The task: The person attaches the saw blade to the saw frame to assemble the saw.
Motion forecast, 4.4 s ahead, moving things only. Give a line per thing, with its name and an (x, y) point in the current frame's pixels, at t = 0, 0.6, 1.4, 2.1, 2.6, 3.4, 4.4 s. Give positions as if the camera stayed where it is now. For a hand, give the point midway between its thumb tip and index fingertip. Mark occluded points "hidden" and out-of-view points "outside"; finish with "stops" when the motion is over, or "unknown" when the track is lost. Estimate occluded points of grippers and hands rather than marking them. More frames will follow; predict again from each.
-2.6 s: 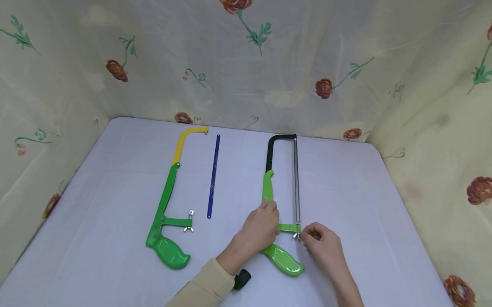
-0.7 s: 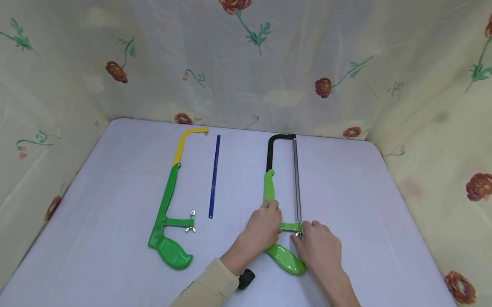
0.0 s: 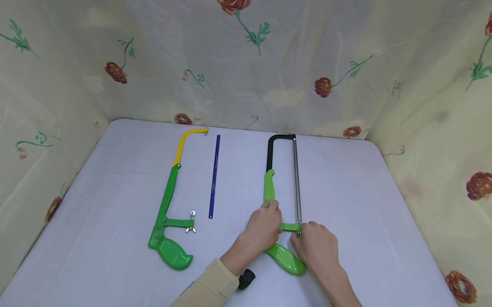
left hand: (285, 218) (286, 217) (287, 219) (285, 220) (283, 221) (263, 209) (223, 202)
right hand: (307, 233) (306, 231) (308, 230) (313, 230) (310, 214) (292, 206) (275, 199)

